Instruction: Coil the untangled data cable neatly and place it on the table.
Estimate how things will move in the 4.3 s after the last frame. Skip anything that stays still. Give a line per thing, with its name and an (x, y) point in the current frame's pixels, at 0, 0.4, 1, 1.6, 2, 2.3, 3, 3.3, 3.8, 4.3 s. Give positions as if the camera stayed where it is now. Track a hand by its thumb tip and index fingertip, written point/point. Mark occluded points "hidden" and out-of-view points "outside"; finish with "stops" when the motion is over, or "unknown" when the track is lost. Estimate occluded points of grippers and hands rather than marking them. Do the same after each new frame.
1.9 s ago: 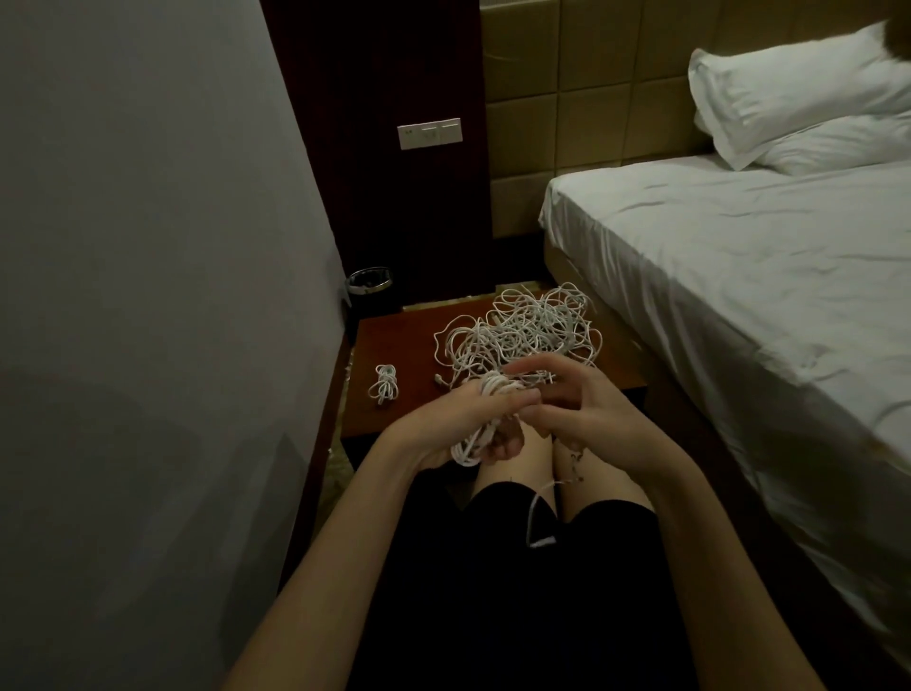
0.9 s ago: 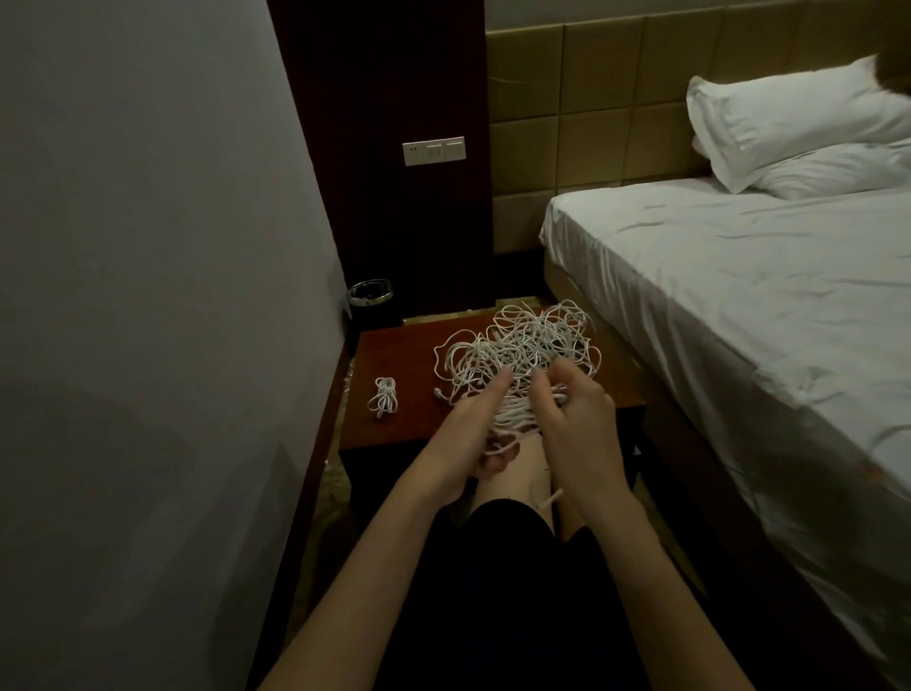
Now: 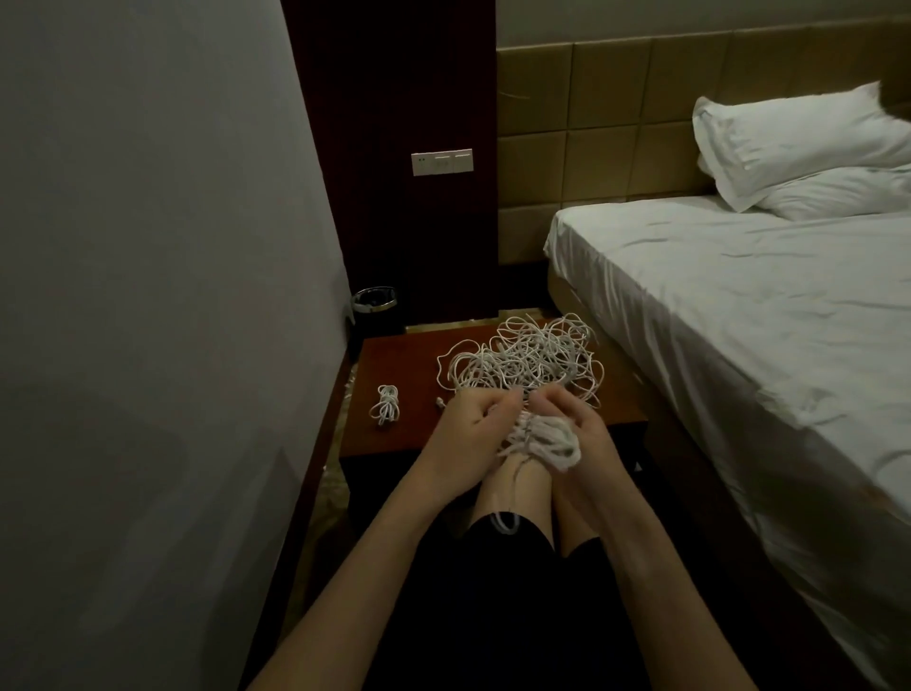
coiled white data cable: (535, 436) (489, 393) (546, 423) (520, 441) (544, 384) (504, 398) (521, 399) (501, 392) (520, 379) (518, 376)
left hand: (525, 381)/(507, 438) (474, 348)/(474, 390) (528, 379)/(529, 428) (524, 408)/(529, 394) (519, 346)/(546, 342) (496, 363)/(507, 377) (490, 365)/(505, 414) (486, 364)/(521, 378) (519, 365)/(535, 372) (515, 365)/(535, 366)
right hand: (513, 414)/(522, 411) (487, 409)/(496, 457) (519, 430)/(530, 439) (518, 425)/(536, 461) (522, 396)/(529, 428) (502, 408)/(511, 449) (531, 392)/(508, 407) (513, 392)/(505, 427) (524, 385)/(514, 407) (524, 398)/(523, 381)

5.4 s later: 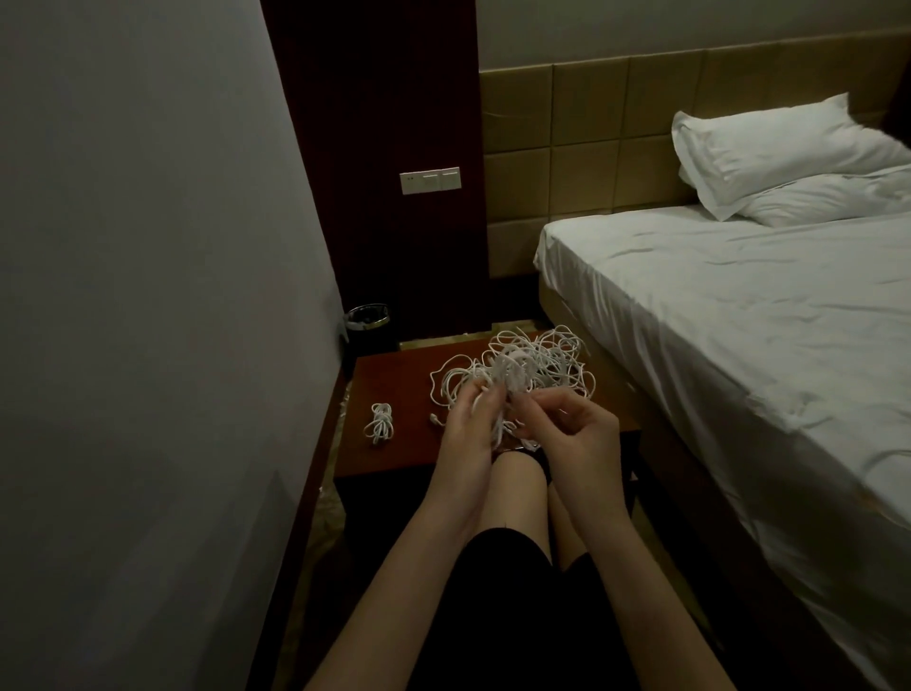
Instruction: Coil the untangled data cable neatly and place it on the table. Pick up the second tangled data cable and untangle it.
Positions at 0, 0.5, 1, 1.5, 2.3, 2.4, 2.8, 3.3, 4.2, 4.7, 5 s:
coiled white data cable: (508, 392) (523, 413) (526, 410) (529, 431) (530, 433) (525, 433) (504, 429) (454, 403) (392, 359) (401, 360) (401, 360)
left hand: (501, 378)/(517, 372) (532, 395)/(539, 376) (534, 416)/(535, 388) (521, 397)/(539, 400) (524, 399)/(534, 403) (525, 394)/(535, 401) (505, 397)/(536, 398) (459, 413)/(456, 392) (395, 414)/(387, 404) (416, 392)/(412, 386) (462, 374)/(457, 380)
right hand: (511, 400)/(507, 406) (530, 391)/(527, 399) (530, 395)/(527, 391) (526, 405)/(520, 402) (538, 406)/(527, 396) (536, 406)/(524, 397) (517, 410)/(507, 400) (479, 415)/(487, 400) (399, 410)/(402, 405) (425, 401)/(417, 398) (466, 377)/(456, 378)

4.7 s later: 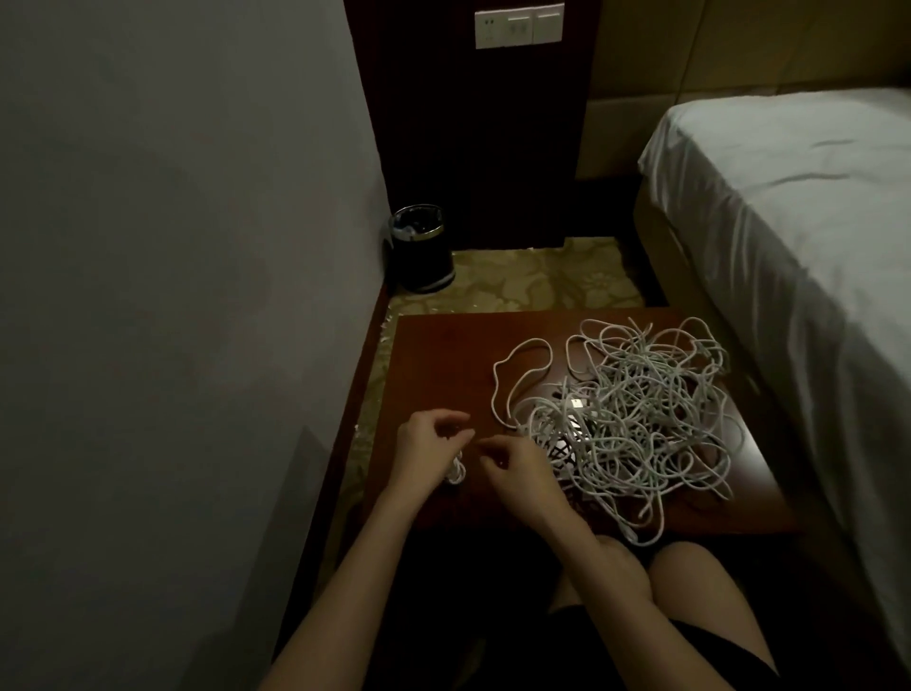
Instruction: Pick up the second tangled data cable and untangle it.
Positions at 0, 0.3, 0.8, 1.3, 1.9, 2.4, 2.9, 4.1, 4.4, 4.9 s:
loose white data cable: hidden (540, 432) (549, 315) (638, 231) (648, 175) (652, 200) (704, 184) (691, 197) (891, 39) (840, 216)
left hand: (472, 430)/(466, 414) (543, 418)/(534, 420) (559, 275)/(557, 273) (613, 352)/(610, 359) (626, 154)/(638, 153) (575, 257)/(594, 265) (667, 122)/(686, 108) (600, 101)/(632, 107) (630, 334)/(635, 348) (522, 275)/(551, 295)
right hand: (484, 454)/(472, 439) (554, 440)/(536, 436) (522, 327)/(528, 328) (644, 211)/(646, 226) (610, 226)/(595, 271) (715, 167)/(684, 204) (609, 230)/(592, 255) (661, 253)/(667, 266) (860, 56)/outside (832, 228)/(843, 222)

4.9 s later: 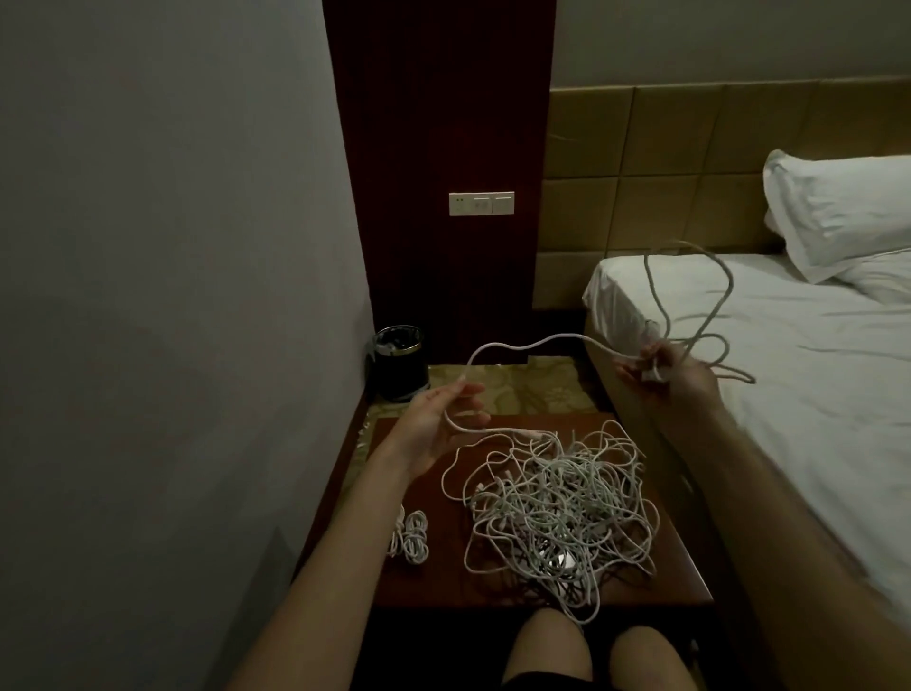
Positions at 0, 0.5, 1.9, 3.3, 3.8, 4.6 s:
loose white data cable: (641, 349) (499, 461) outside outside outside outside
left hand: (467, 380)/(486, 394) (489, 410)/(515, 422) (589, 661)/outside (475, 587)/(502, 655) (458, 564)/(482, 626) (544, 618)/outside
right hand: (646, 355)/(641, 353) (607, 434)/(600, 446) (562, 620)/(515, 626) outside outside outside

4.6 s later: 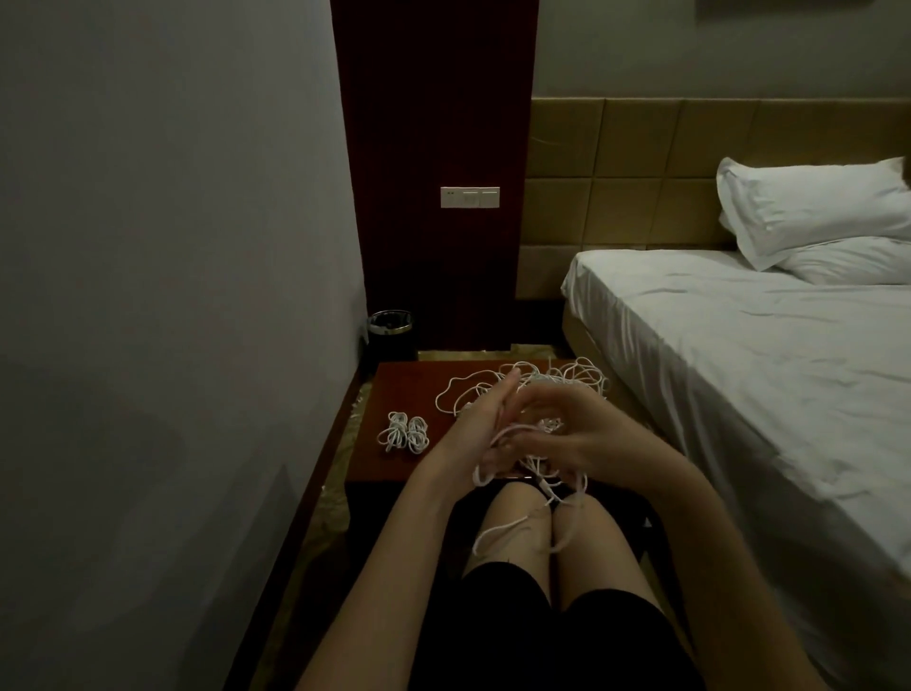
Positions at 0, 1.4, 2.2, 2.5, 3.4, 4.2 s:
loose white data cable: (520, 463) (501, 502) (478, 527) (472, 523) (499, 517) (515, 530)
left hand: (523, 371)/(550, 410) (475, 427)/(508, 452) (452, 423)/(471, 460) (436, 421)/(460, 459) (511, 441)/(523, 494) (561, 471)/(560, 510)
right hand: (499, 445)/(498, 426) (534, 477)/(527, 473) (491, 547)/(488, 539) (542, 537)/(538, 538) (551, 498)/(552, 487) (555, 479)/(552, 470)

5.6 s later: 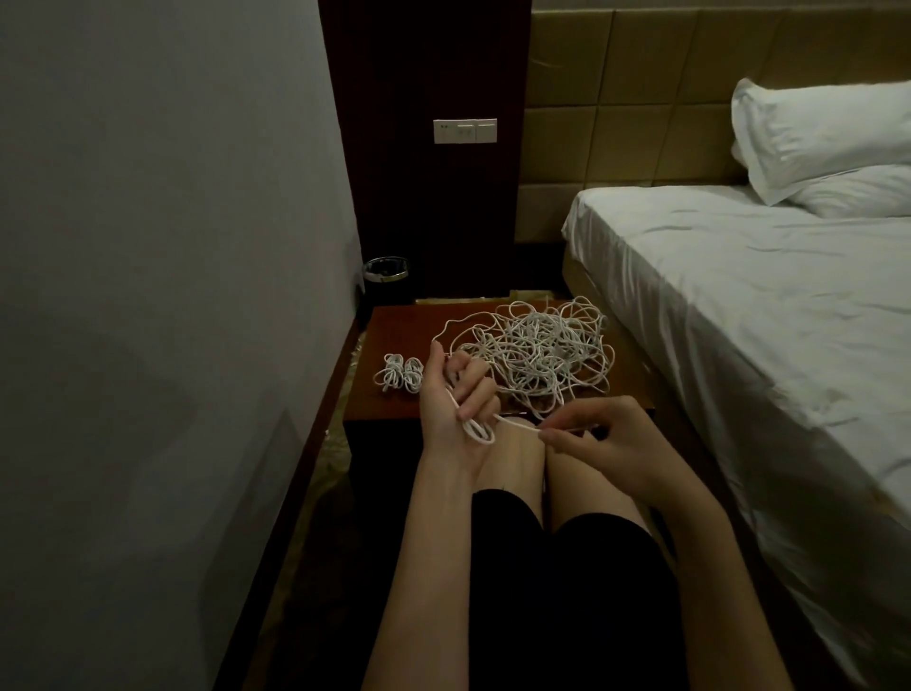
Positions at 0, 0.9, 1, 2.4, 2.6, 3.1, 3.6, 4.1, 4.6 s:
loose white data cable: (474, 423) (504, 425) (504, 429) (484, 423) (496, 418) (479, 415) (464, 420) (504, 424) (513, 435)
left hand: (441, 339)/(460, 370) (521, 349)/(549, 390) (528, 353)/(550, 397) (508, 354)/(537, 392) (491, 350)/(546, 357) (444, 342)/(469, 374) (432, 329)/(449, 374) (509, 337)/(530, 384) (583, 390)/(571, 422)
right hand: (538, 434)/(534, 432) (479, 450)/(503, 395) (482, 453)/(513, 415) (566, 375)/(560, 378) (557, 381)/(550, 383) (525, 413)/(525, 417) (531, 414)/(527, 414) (485, 443)/(502, 421) (573, 399)/(573, 384)

